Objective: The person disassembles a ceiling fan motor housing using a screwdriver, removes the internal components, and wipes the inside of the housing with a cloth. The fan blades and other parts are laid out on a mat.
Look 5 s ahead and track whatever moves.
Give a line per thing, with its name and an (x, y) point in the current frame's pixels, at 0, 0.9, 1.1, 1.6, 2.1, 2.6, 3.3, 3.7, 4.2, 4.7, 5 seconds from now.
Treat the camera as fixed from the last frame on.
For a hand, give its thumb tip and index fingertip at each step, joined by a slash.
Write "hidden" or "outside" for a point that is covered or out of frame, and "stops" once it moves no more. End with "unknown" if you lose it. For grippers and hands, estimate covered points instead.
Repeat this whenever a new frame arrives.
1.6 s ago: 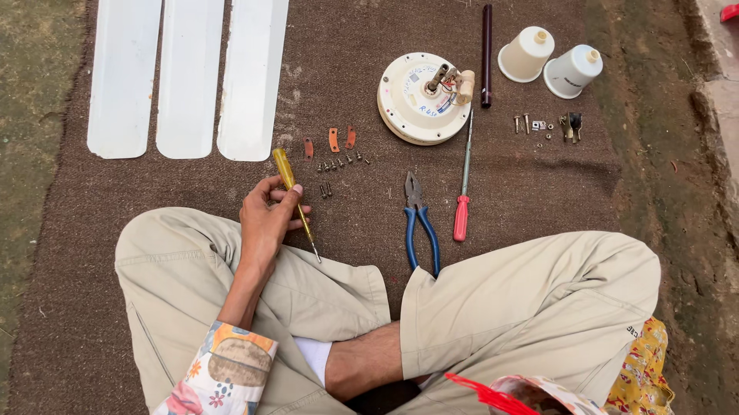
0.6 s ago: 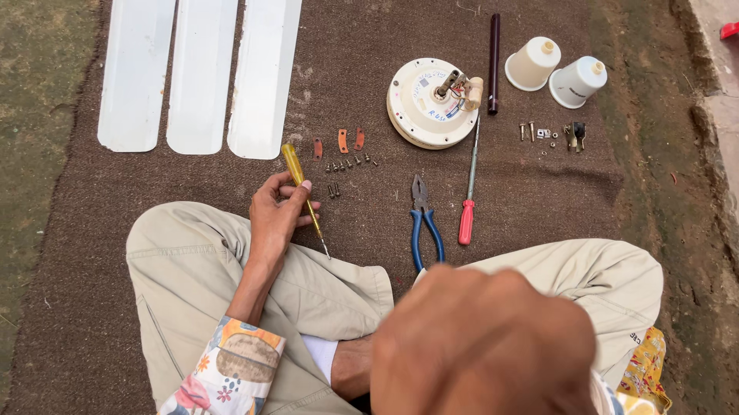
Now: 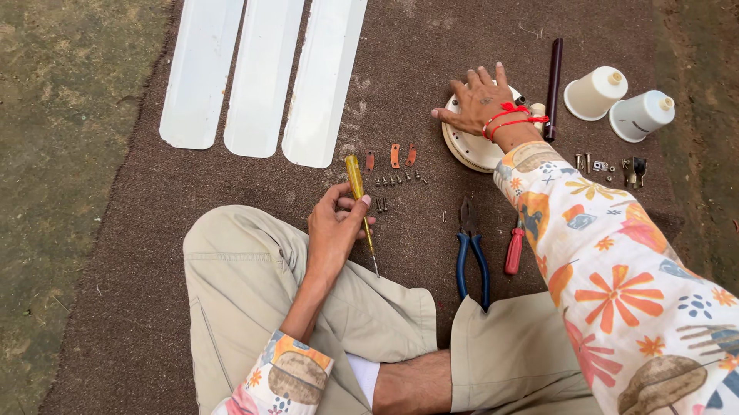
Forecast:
yellow-handled screwdriver: (361, 207) (369, 201) (419, 189) (549, 131) (533, 133) (530, 134) stops
left hand: (366, 198)/(356, 185) (380, 200)/(368, 181) (431, 192)/(419, 171) (538, 145)/(534, 127) (524, 144)/(518, 135) (519, 145)/(514, 138) (515, 146)/(514, 136) (516, 144)/(514, 134) (511, 151)/(512, 141) (521, 150)/(526, 140) (515, 150)/(518, 140)
right hand: (431, 112)/(453, 80) (447, 159)/(442, 133) (464, 166)/(464, 131) (556, 140)/(586, 104) (541, 140)/(565, 103) (535, 139)/(563, 103) (533, 139)/(560, 104) (533, 139)/(561, 104) (539, 130)/(554, 116) (533, 130)/(547, 122) (533, 130)/(546, 121)

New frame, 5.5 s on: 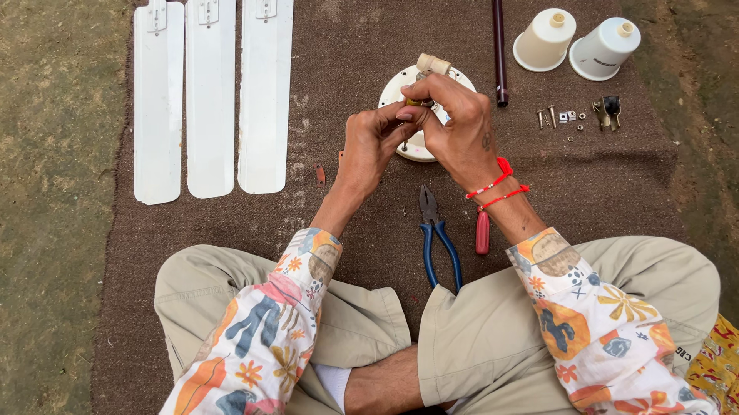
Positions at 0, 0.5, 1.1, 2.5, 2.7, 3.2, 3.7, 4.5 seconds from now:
yellow-handled screwdriver: (411, 111) (411, 111) hidden (421, 115) (428, 113) (426, 117) stops
small dark screw: (404, 148) (406, 148) hidden (419, 149) stops
left hand: (418, 126)/(422, 113) (419, 125)/(421, 113) (414, 127)/(410, 110) (422, 127)/(412, 112) (434, 128)/(428, 104) (434, 128)/(429, 99) (432, 132)/(430, 99) (430, 129)/(418, 106)
right hand: (408, 104)/(409, 91) (409, 106)/(407, 92) (410, 108)/(395, 106) (416, 118)/(411, 98) (430, 104)/(417, 87) (425, 113)/(418, 85) stops

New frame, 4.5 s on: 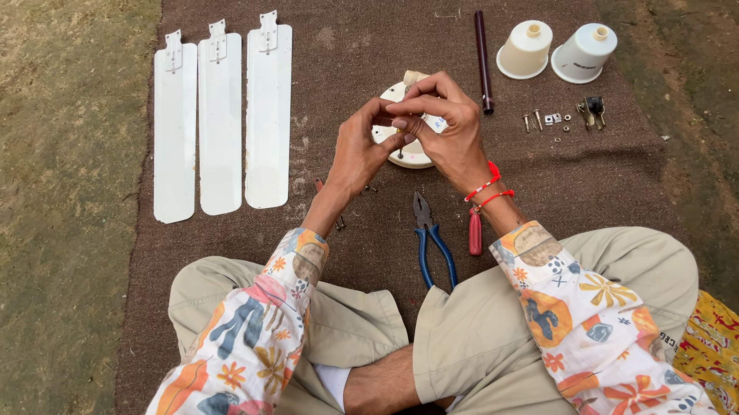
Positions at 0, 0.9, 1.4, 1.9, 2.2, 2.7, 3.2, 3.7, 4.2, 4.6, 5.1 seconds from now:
left hand: (409, 136)/(397, 116) (414, 137)/(404, 111) (412, 134)/(407, 112) (411, 129)/(405, 114) (417, 131)/(407, 101) (418, 128)/(411, 107) (415, 129)/(410, 110) (416, 132)/(412, 111) (414, 131)/(407, 114) stops
right hand: (393, 118)/(387, 101) (396, 114)/(395, 93) (403, 105)/(394, 89) (403, 108)/(396, 90) (402, 105)/(393, 90) (407, 102)/(397, 83) (415, 95)/(404, 89) (408, 105)/(397, 90) (407, 106)/(398, 90) (408, 104)/(400, 87) (416, 104)/(402, 89)

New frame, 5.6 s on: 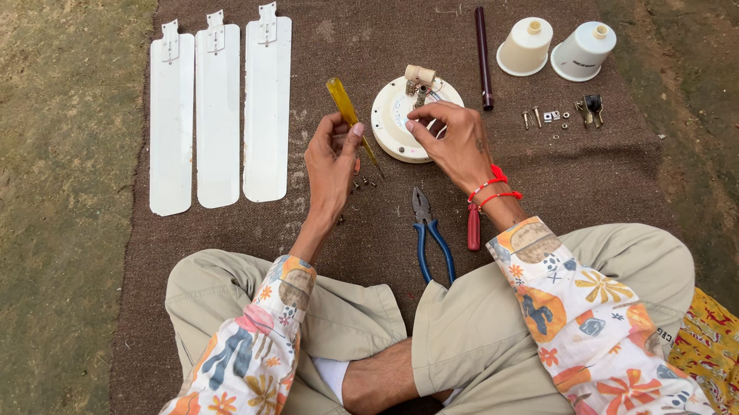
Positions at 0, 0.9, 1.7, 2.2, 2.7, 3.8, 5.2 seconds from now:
yellow-handled screwdriver: (353, 123) (331, 176) (258, 247) (251, 247) (254, 245) (256, 245) (361, 222)
small dark screw: (401, 150) (395, 147) (320, 228) (316, 231) (322, 227) (326, 222) hidden
left hand: (362, 128)/(356, 121) (340, 171)/(342, 167) (290, 222)/(295, 215) (291, 223)/(294, 215) (292, 222)/(296, 214) (292, 221)/(296, 214) (370, 203)/(370, 195)
right hand: (411, 125)/(411, 116) (400, 148)/(399, 143) (327, 230)/(323, 221) (317, 236)/(315, 229) (322, 234)/(321, 226) (328, 235)/(326, 225) (399, 194)/(404, 173)

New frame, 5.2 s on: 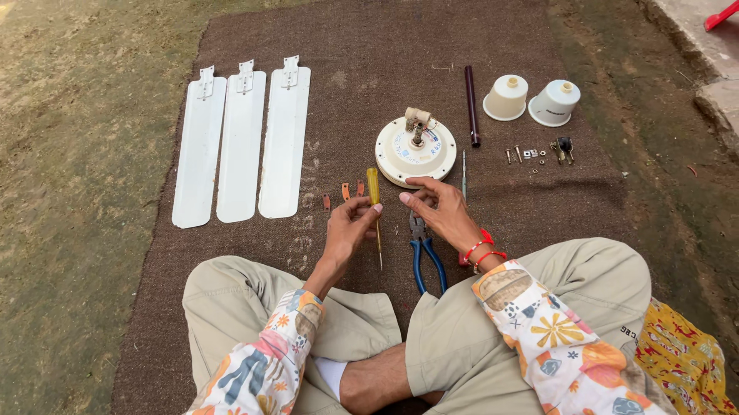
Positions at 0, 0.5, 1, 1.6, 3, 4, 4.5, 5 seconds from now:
yellow-handled screwdriver: (376, 211) (427, 203) (449, 215) (438, 220) stops
round cream fan motor housing: (416, 151) (416, 151) (416, 151) (419, 154) (400, 148) (401, 157) (405, 142) (409, 154)
left hand: (377, 208)/(376, 204) (424, 209)/(422, 203) (422, 202)/(418, 196) (428, 124)/(414, 120) (357, 142)/(350, 140) (395, 133)/(386, 121) (402, 129)/(381, 105) (390, 126)/(393, 128)
right hand: (404, 197)/(407, 183) (418, 190)/(427, 172) (443, 194)/(458, 176) (439, 162)/(441, 173) (391, 155)/(420, 114) (422, 124)/(401, 140) (419, 128)/(411, 128) (414, 128)/(414, 138)

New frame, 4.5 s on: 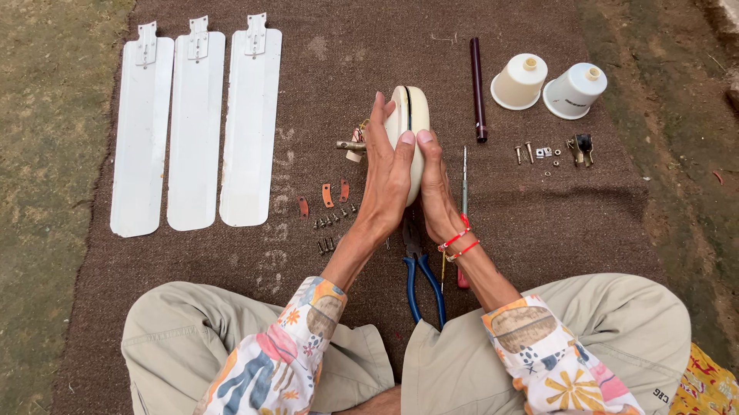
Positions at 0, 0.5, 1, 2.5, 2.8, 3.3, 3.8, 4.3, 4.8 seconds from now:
round cream fan motor housing: (408, 144) (409, 156) (405, 137) (396, 154) (406, 142) (392, 159) (397, 135) (384, 158) (391, 154)
left hand: (407, 137)/(380, 99) (390, 128)/(393, 125) (396, 131)/(384, 108) (385, 141)/(375, 134) (399, 140)/(385, 120) (391, 152)/(377, 145) (402, 173)/(375, 143) (387, 169)/(362, 149) (386, 167)/(372, 143)
right hand: (429, 138)/(415, 126) (422, 133)/(417, 136) (419, 144)/(415, 116) (420, 137)/(410, 137) (429, 135)/(409, 125) (415, 140)/(416, 134) (415, 150)/(416, 111) (406, 149)/(410, 137) (407, 148)/(413, 128)

